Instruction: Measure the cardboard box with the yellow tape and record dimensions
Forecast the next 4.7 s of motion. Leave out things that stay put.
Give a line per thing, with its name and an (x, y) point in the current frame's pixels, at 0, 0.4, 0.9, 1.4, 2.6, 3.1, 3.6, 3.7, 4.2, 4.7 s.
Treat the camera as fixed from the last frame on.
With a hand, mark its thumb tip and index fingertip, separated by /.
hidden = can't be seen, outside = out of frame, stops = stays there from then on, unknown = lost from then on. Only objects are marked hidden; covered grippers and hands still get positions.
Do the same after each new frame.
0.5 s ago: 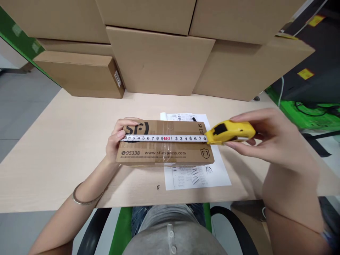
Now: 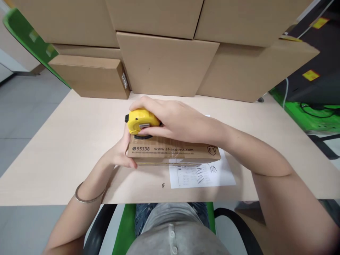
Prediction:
small cardboard box with yellow tape: (173, 147) (164, 149) (170, 153) stops
yellow tape measure: (142, 121) (200, 127) (179, 149) stops
black pen: hidden hidden hidden (205, 129) (228, 133) stops
left hand: (134, 168)/(143, 118) (134, 128)/(139, 121) (145, 124)/(149, 132) (145, 123)/(146, 129) (140, 121)/(146, 128) unknown
right hand: (144, 128)/(133, 114) (194, 140)/(193, 110) (179, 150)/(181, 137) (204, 134)/(213, 141) (201, 138)/(210, 140) (202, 139)/(210, 140) stops

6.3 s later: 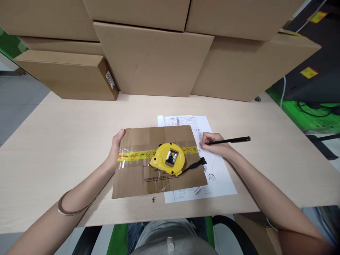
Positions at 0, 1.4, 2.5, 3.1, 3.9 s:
yellow tape measure: (169, 159) (170, 159) (137, 147) (214, 138) (134, 152)
black pen: (227, 142) (197, 142) (197, 142) (197, 142) hidden
left hand: (123, 128)/(129, 137) (116, 130)/(123, 123) (121, 151)/(129, 142) (121, 151)/(130, 142) unknown
right hand: (200, 145)/(206, 145) (172, 164)/(175, 135) (137, 161)/(122, 143) (216, 150)/(208, 128) (146, 162)/(129, 159)

